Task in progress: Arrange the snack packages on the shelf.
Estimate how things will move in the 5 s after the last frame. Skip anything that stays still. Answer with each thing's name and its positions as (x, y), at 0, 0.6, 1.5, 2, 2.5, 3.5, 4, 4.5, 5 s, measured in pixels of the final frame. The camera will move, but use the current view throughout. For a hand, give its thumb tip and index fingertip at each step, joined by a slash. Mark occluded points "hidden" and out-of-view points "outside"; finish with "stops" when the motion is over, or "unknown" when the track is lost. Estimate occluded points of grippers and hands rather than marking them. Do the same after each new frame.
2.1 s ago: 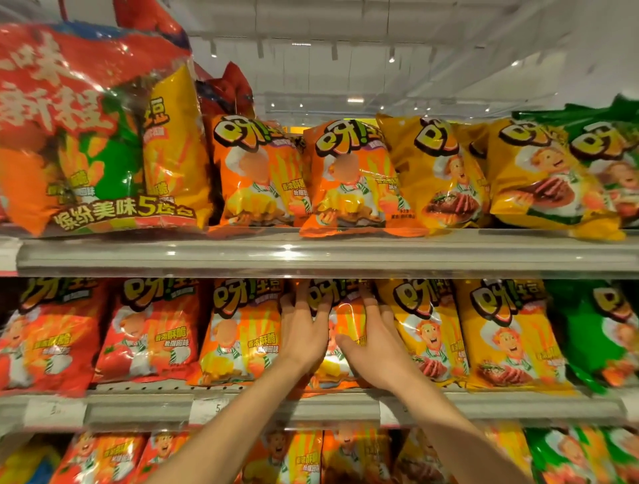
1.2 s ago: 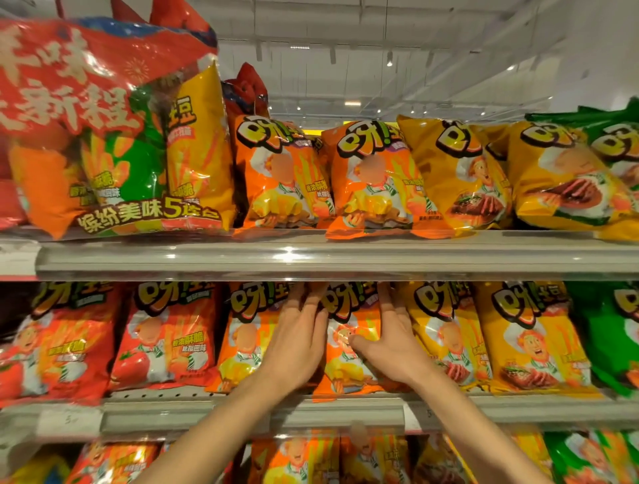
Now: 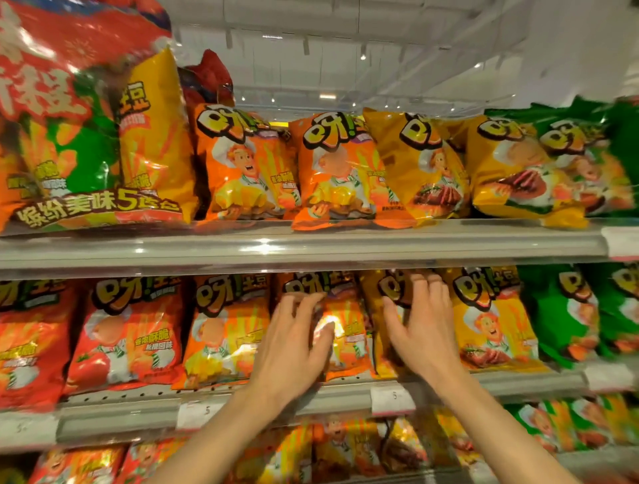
yellow potato snack bag: (404, 323) (415, 323) (420, 323) (407, 324) (406, 325) (413, 323) stops
left hand: (332, 322)/(322, 293) (420, 300)/(378, 282) (412, 292)/(394, 276) (352, 321)/(333, 296) (362, 318)/(344, 293) (498, 295)/(465, 271) (493, 305)/(478, 280) (435, 312)/(410, 291) (475, 307)/(449, 288)
right hand: (391, 298)/(412, 284) (416, 326)/(422, 288) (416, 324)/(433, 278) (379, 322)/(385, 296) (399, 308)/(404, 285) (505, 307)/(511, 263) (512, 306)/(516, 269) (467, 311)/(467, 297) (521, 296)/(518, 278)

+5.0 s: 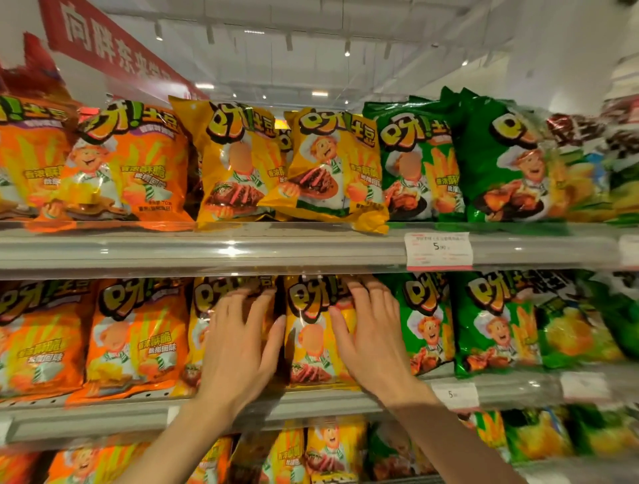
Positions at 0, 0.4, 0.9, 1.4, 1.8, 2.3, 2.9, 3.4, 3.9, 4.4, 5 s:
left hand: (277, 319)/(266, 296) (431, 323)/(398, 285) (423, 295)/(382, 281) (406, 284)/(386, 278) (398, 281)/(383, 271) (389, 279)/(408, 295) (432, 326)/(421, 280) (417, 325)/(400, 277) (360, 317)/(346, 285) (358, 315)/(343, 284) (462, 331)/(451, 303)
right hand: (335, 308)/(347, 287) (452, 309)/(454, 289) (461, 303)/(463, 279) (442, 270)/(435, 275) (448, 271)/(449, 277) (450, 271)/(455, 276) (447, 350)/(458, 274) (439, 328)/(450, 272) (389, 327)/(403, 313) (384, 322)/(399, 304) (504, 305)/(512, 282)

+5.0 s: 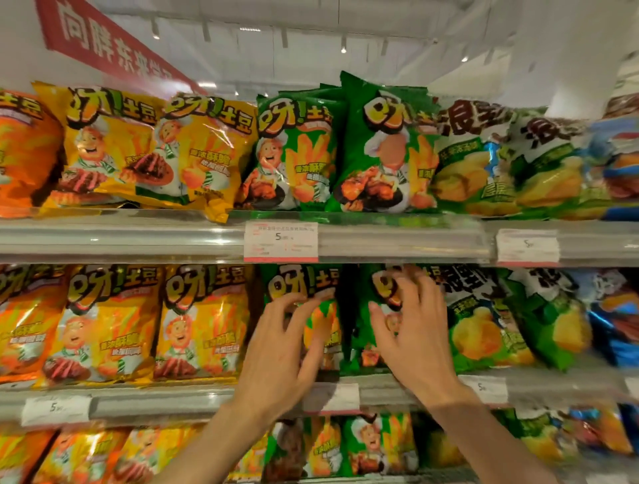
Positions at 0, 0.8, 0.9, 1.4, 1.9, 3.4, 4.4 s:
green and white chip bag with frog: (483, 319) (483, 319) (483, 319) (483, 319) (476, 319) (498, 318) (477, 320)
left hand: (321, 328)/(317, 298) (399, 290)/(375, 261) (401, 289)/(376, 260) (391, 307)/(385, 272) (489, 335)/(478, 306) (497, 287)/(468, 257) (443, 316)/(428, 280)
right hand: (375, 301)/(393, 278) (410, 327)/(422, 264) (408, 325)/(420, 262) (419, 308)/(426, 268) (515, 311)/(513, 291) (512, 329)/(528, 268) (466, 323)/(468, 290)

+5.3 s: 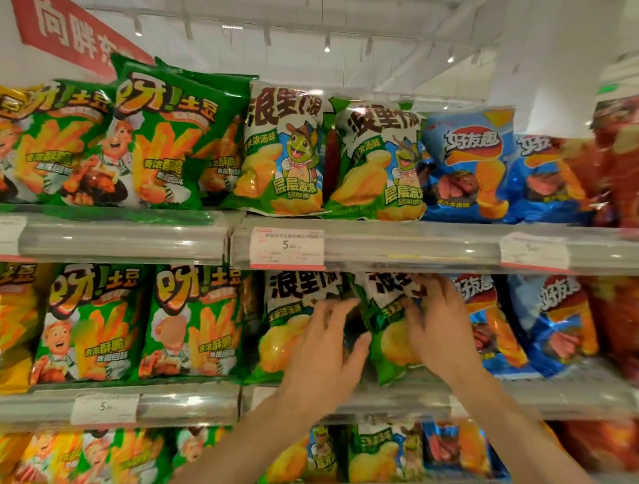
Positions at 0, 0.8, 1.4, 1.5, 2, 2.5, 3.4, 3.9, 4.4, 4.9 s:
green and white chip bag with frog: (398, 325) (386, 324) (406, 333) (410, 332) (395, 327) (387, 328) stops
left hand: (368, 330)/(358, 295) (390, 303)/(369, 267) (408, 330)/(390, 271) (414, 330)/(395, 270) (347, 305)/(341, 281) (337, 337)/(328, 299) (371, 326)/(361, 290) (488, 325)/(473, 291) (489, 315)/(464, 283) (506, 336)/(476, 283)
right hand: (410, 309)/(420, 289) (418, 311)/(429, 277) (424, 345)/(437, 274) (428, 345)/(442, 273) (401, 336)/(415, 268) (367, 326)/(381, 288) (412, 311)/(432, 281) (512, 326)/(513, 299) (504, 332)/(505, 279) (518, 338)/(511, 277)

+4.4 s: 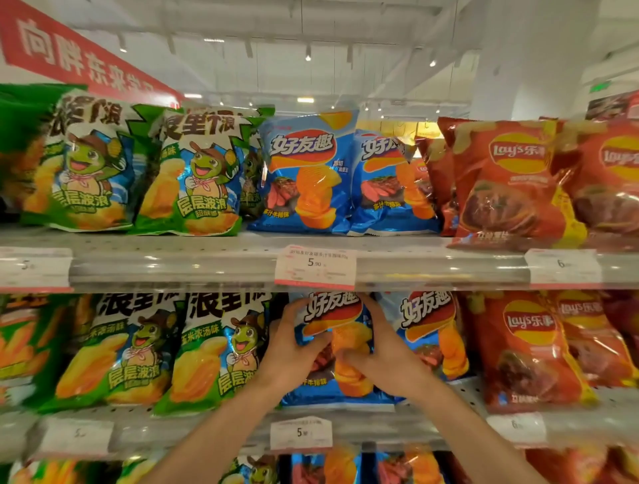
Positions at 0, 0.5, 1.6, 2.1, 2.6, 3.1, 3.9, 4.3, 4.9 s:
blue chip bag: (429, 336) (429, 336) (429, 336) (429, 336) (424, 342) (417, 342) (425, 346) (419, 346) (419, 342)
left hand: (331, 333)/(312, 298) (338, 358)/(322, 298) (269, 345)/(259, 306) (277, 342)/(261, 304) (423, 356)/(413, 316) (435, 348)/(409, 296) (441, 360)/(412, 281) (369, 347)/(357, 310) (366, 349)/(351, 309)
right hand: (340, 352)/(355, 292) (350, 359)/(357, 291) (300, 347)/(315, 310) (313, 339)/(329, 300) (451, 343)/(465, 308) (449, 347)/(461, 301) (451, 350)/(460, 289) (413, 343)/(415, 304) (389, 340)/(402, 300)

